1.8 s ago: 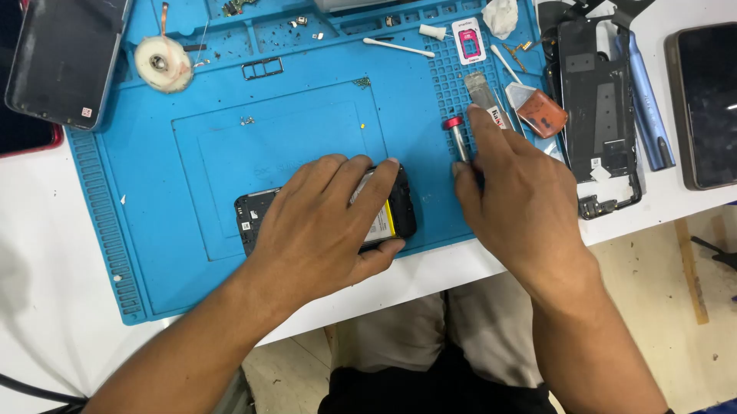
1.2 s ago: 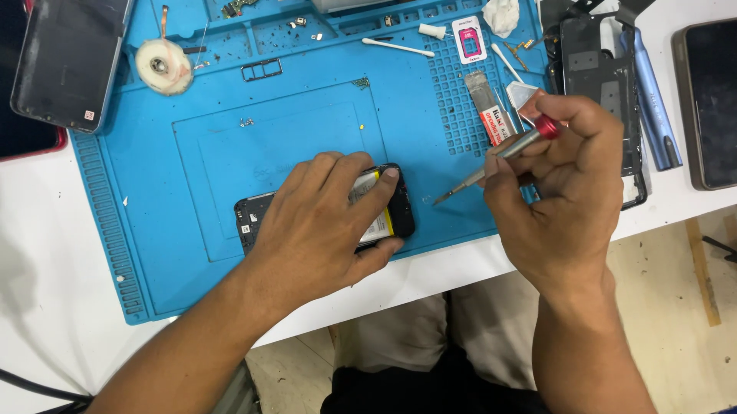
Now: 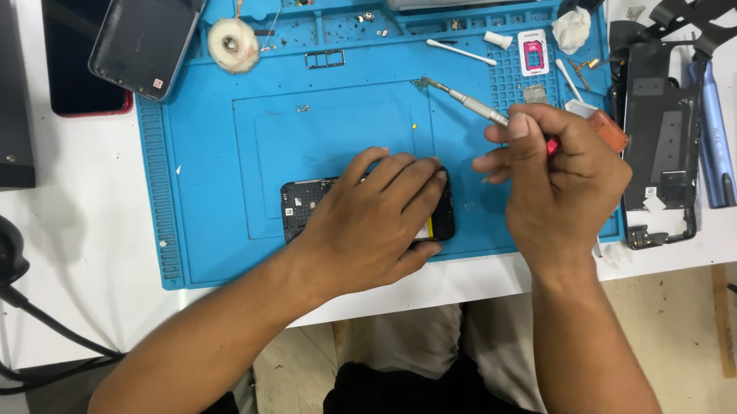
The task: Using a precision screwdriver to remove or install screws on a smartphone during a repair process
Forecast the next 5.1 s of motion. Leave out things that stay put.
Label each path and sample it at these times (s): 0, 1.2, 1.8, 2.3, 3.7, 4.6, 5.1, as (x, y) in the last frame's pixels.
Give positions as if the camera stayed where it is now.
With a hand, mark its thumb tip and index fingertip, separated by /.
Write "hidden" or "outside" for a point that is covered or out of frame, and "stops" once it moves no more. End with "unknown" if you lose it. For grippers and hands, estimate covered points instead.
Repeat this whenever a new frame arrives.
silver precision screwdriver with red cap: (489, 114) (488, 111) (481, 118) (436, 130) (369, 114) (500, 194) (522, 192)
left hand: (439, 247)/(442, 178) (442, 244)/(442, 178) (442, 246)/(442, 180) (441, 246)/(439, 180) (439, 244)/(429, 200) (429, 183)/(429, 141) (425, 201)/(439, 186)
right hand: (522, 115)/(512, 116) (520, 126)/(507, 111) (509, 136)/(506, 118) (456, 139)/(452, 121) (381, 112)/(384, 129) (535, 183)/(514, 188) (545, 187)/(573, 162)

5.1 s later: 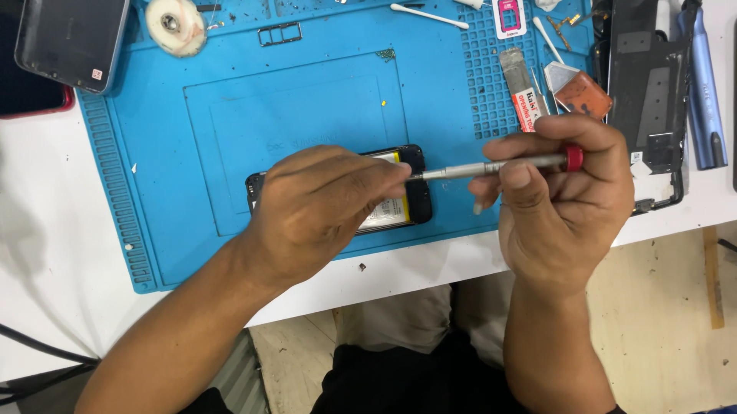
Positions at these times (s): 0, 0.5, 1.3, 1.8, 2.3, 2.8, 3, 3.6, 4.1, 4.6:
silver precision screwdriver with red cap: (495, 168) (499, 157) (497, 162) (497, 162) (507, 163) (508, 161) (508, 162) (524, 169) (511, 163) (459, 159)
left hand: (392, 185)/(403, 169) (413, 199)/(407, 173) (400, 187)/(399, 187) (397, 187)/(385, 190) (396, 181)/(397, 175) (400, 182)/(399, 181) (408, 186)/(401, 179) (415, 212)/(405, 179) (415, 213)/(408, 177) (414, 215)/(407, 172)
right hand: (517, 162)/(548, 132) (505, 155)/(562, 101) (510, 155)/(564, 104) (514, 155)/(570, 106) (528, 154)/(583, 106) (525, 156)/(582, 110) (522, 157)/(581, 108) (520, 168)/(646, 127) (510, 160)/(613, 120) (460, 169)/(489, 107)

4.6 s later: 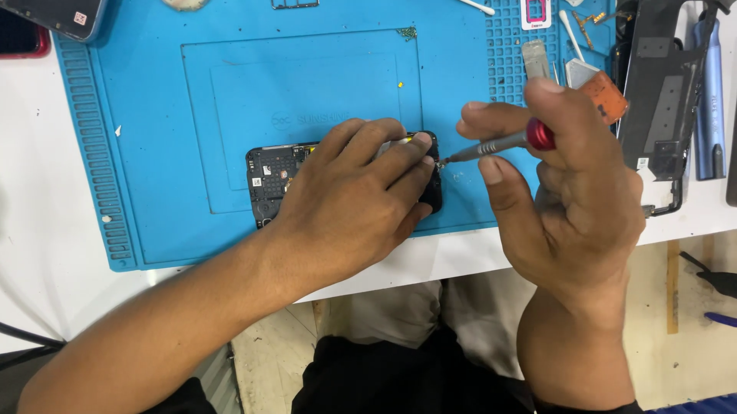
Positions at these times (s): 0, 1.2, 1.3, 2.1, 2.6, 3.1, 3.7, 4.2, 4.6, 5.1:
silver precision screwdriver with red cap: (497, 146) (504, 139) (507, 139) (503, 138) (503, 138) (502, 134) (496, 139) (504, 141) (535, 168) (530, 182)
left hand: (427, 205)/(425, 160) (431, 213)/(428, 160) (433, 214)/(429, 158) (432, 214)/(429, 160) (431, 215)/(428, 161) (432, 210)/(426, 164) (433, 208)/(426, 163) (432, 205)/(426, 163) (418, 160)/(429, 168) (417, 167)/(417, 174)
right hand: (494, 157)/(540, 91) (487, 142)/(531, 101) (474, 150)/(540, 100) (473, 162)/(532, 99) (465, 151)/(534, 93) (477, 145)/(535, 88) (477, 144)/(523, 102) (482, 148)/(539, 100) (518, 177)/(624, 134) (515, 188)/(620, 159)

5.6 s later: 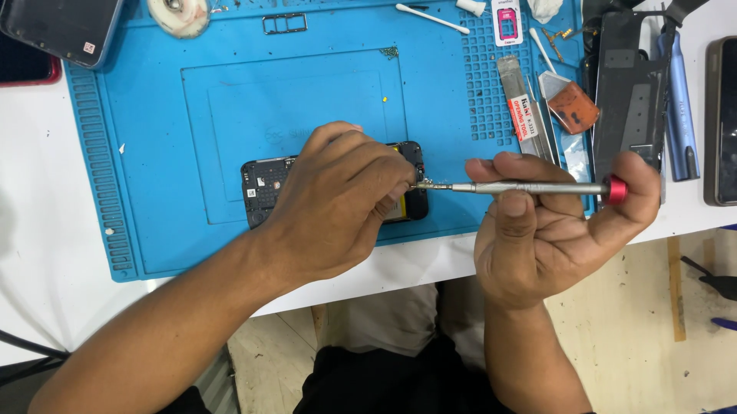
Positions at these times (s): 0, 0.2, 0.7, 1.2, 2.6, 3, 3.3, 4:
silver precision screwdriver with red cap: (521, 187) (519, 188) (522, 189) (521, 192) (495, 109) (477, 98) (475, 95) (467, 98)
left hand: (393, 180)/(404, 188) (395, 184)/(403, 191) (393, 184)/(401, 191) (394, 184)/(401, 192) (411, 208)/(407, 150) (423, 221)/(406, 157) (424, 219)/(407, 160) (427, 213)/(412, 158)
right hand: (517, 188)/(625, 166) (515, 191)/(623, 166) (519, 191)/(627, 164) (516, 191)/(631, 167) (482, 113)/(557, 47) (467, 102)/(534, 31) (462, 99)/(534, 26) (452, 105)/(513, 24)

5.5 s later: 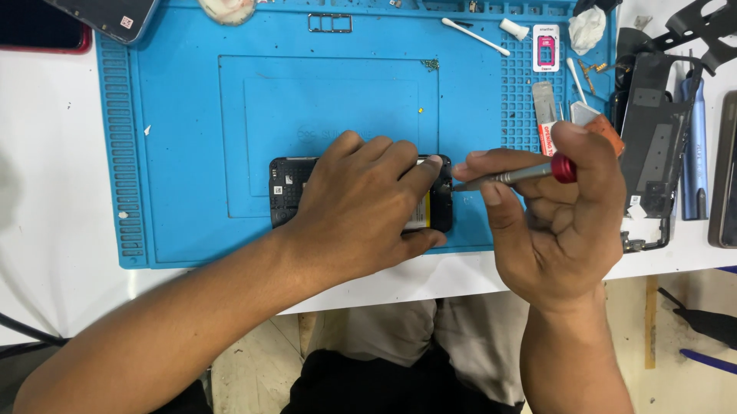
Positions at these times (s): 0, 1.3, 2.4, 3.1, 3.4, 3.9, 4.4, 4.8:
silver precision screwdriver with red cap: (514, 177) (503, 172) (493, 181) stops
left hand: (439, 241)/(433, 159) (443, 242)/(430, 164) (442, 241)/(431, 163) (442, 241)/(430, 171) (439, 239)/(434, 163) (447, 219)/(412, 201) (441, 229)/(412, 202) (440, 211)/(409, 195)
right hand: (493, 185)/(558, 128) (478, 213)/(519, 135) (477, 187)/(513, 147) (472, 189)/(511, 155) (468, 190)/(499, 156) (455, 199)/(459, 174) (470, 192)/(462, 157) (493, 199)/(485, 151)

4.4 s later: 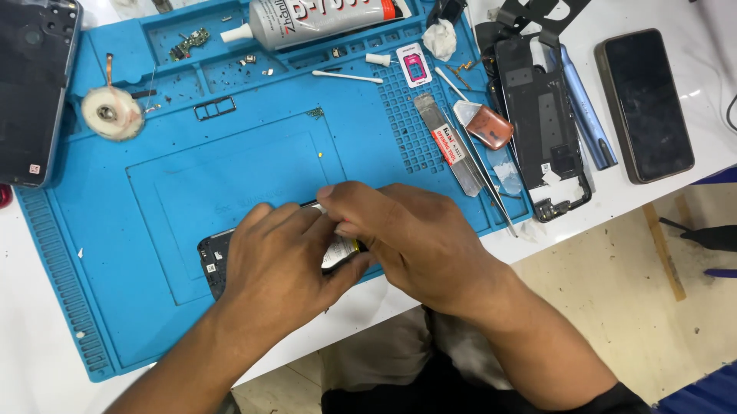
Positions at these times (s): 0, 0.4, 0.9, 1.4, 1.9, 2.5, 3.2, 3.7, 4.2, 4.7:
silver precision screwdriver with red cap: (359, 213) (355, 214) (362, 204) (372, 203) (376, 199) (410, 175) (408, 184) (429, 179) (426, 188) (433, 185)
left hand: (369, 254)/(337, 238) (363, 239)/(331, 233) (363, 238)/(344, 218) (377, 261)/(344, 195) (355, 234)/(336, 233) (341, 229)/(343, 232) (331, 238)/(338, 248) (326, 231)/(341, 235) (327, 230)/(336, 232) (331, 228)/(347, 225)
right hand: (366, 221)/(333, 201) (370, 228)/(338, 196) (369, 223)/(343, 186) (353, 223)/(372, 174) (362, 211)/(386, 155) (394, 175)/(442, 112) (393, 185)/(441, 122) (421, 179)/(486, 121) (412, 190)/(485, 136) (422, 182)/(495, 134)

